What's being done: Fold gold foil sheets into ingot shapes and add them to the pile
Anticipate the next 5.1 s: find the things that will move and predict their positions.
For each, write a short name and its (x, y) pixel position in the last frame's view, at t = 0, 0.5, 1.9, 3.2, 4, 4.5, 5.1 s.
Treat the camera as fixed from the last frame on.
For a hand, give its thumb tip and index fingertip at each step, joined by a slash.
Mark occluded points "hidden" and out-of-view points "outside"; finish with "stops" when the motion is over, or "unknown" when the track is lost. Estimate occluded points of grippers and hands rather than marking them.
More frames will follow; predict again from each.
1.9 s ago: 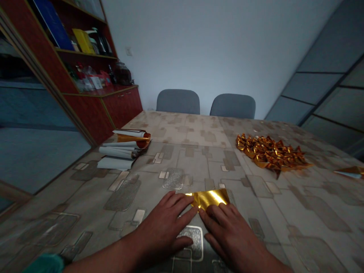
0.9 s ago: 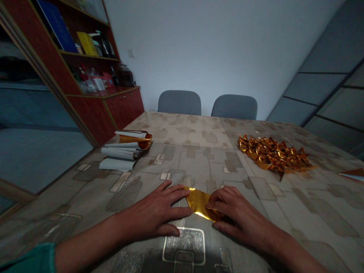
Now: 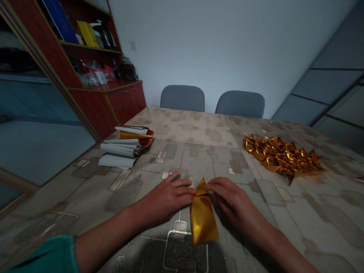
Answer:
gold foil sheet: (203, 212) (205, 213) (192, 202) (195, 201) (193, 203) stops
left hand: (186, 200)/(196, 203) (202, 229)/(198, 220) (178, 219)/(177, 221) (186, 231)/(199, 221) (186, 250)/(199, 225) (189, 248)/(199, 228) (185, 242)/(202, 225)
right hand: (214, 194)/(202, 194) (204, 203)/(201, 207) (198, 209)/(199, 215) (200, 213)/(202, 222) (200, 210)/(202, 219) (201, 210)/(201, 220) (201, 214)/(202, 218)

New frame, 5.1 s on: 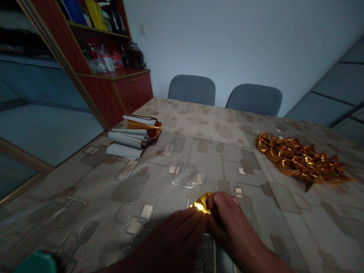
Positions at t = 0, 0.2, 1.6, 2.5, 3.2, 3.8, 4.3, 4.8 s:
gold foil sheet: (202, 204) (202, 204) (199, 194) (201, 194) (209, 204) (211, 198) (214, 199) (208, 203)
left hand: (192, 240)/(211, 225) (196, 250)/(212, 224) (185, 231)/(207, 219) (188, 221)/(202, 203) (207, 239)/(213, 200) (206, 240)/(218, 204) (210, 242)/(219, 204) (198, 198)/(212, 192)
right hand: (209, 213)/(211, 217) (212, 214)/(211, 217) (212, 213)/(194, 204) (208, 214)/(198, 212) (214, 197)/(208, 200) (234, 206)/(225, 214) (235, 206)/(229, 212) (219, 202)/(219, 200)

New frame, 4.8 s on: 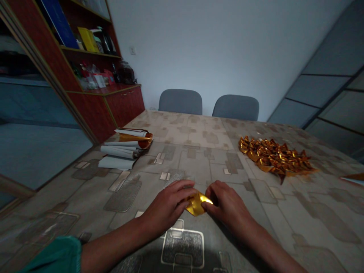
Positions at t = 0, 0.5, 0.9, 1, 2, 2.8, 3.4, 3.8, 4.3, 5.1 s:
gold foil sheet: (197, 203) (195, 197) (193, 197) (192, 196) (193, 205) (195, 208) (196, 205) stops
left hand: (187, 199)/(199, 193) (187, 192)/(183, 185) (188, 186)/(178, 181) (187, 186)/(180, 184) (183, 207)/(190, 209) (187, 214)/(186, 220) (186, 208)/(186, 214) (182, 217)/(197, 208) (184, 226)/(197, 208) (187, 225)/(196, 213)
right hand: (208, 202)/(207, 200) (203, 199)/(210, 199) (198, 204)/(205, 196) (198, 205)/(203, 199) (198, 213)/(200, 216) (206, 213)/(203, 216) (207, 206)/(203, 210) (204, 205)/(202, 208) (202, 204)/(201, 206) (202, 201)/(204, 202)

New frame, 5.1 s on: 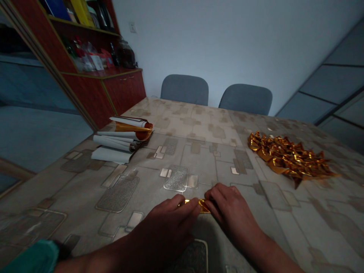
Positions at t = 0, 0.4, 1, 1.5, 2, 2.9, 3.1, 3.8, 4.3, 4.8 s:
gold foil sheet: (201, 205) (200, 204) (196, 205) (195, 206) (201, 204) (198, 208) (200, 209) (196, 215) (200, 214) (205, 207)
left hand: (188, 228)/(199, 216) (187, 228)/(201, 213) (177, 245)/(198, 214) (188, 226)/(194, 217) (195, 213)/(201, 211) (197, 208)/(194, 205) (197, 211)/(196, 211) (199, 225)/(193, 212) (198, 221)/(200, 213) (204, 211)/(201, 216)
right hand: (206, 202)/(208, 204) (205, 203)/(206, 209) (203, 204)/(205, 206) (202, 203)/(204, 207) (201, 205)/(204, 207) (206, 204)/(202, 203) (202, 205)/(201, 206) (203, 210)/(203, 210) (204, 210)/(205, 214) (204, 207)/(208, 214)

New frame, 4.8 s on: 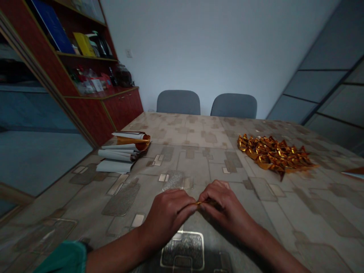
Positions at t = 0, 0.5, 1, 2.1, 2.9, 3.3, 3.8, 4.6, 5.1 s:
gold foil sheet: (198, 203) (199, 198) (198, 195) (201, 201) (200, 194) (200, 193) (200, 195) (200, 200) (198, 199)
left hand: (198, 206)/(196, 212) (196, 199)/(197, 209) (195, 192)/(194, 202) (199, 208)/(199, 218) (194, 193)/(191, 193) (196, 194)/(190, 192) (197, 197)/(187, 197) (198, 196)/(194, 204) (200, 196)/(194, 204)
right hand: (198, 203)/(201, 208) (202, 199)/(201, 197) (201, 196)/(199, 202) (205, 197)/(205, 203) (205, 193)/(206, 196) (204, 194)/(204, 195) (204, 195)/(203, 194) (208, 190)/(206, 181) (207, 186)/(209, 197)

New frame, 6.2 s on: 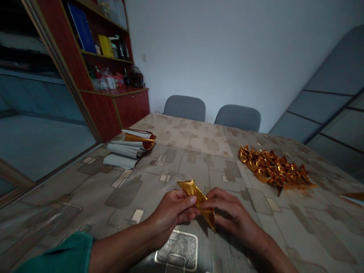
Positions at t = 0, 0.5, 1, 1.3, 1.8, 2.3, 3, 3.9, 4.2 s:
left hand: (202, 197)/(200, 199) (201, 200)/(198, 202) (205, 205)/(202, 205) (203, 206)/(201, 203) (203, 204)/(202, 202) (204, 205)/(204, 210) (203, 200)/(203, 207) (201, 201)/(201, 200) (200, 205)/(198, 199)
right hand: (205, 217)/(196, 211) (206, 221)/(196, 212) (200, 205)/(201, 217) (200, 203)/(200, 213) (202, 200)/(206, 209) (197, 207)/(203, 215) (201, 202)/(205, 212) (203, 215)/(198, 216) (202, 208)/(201, 215)

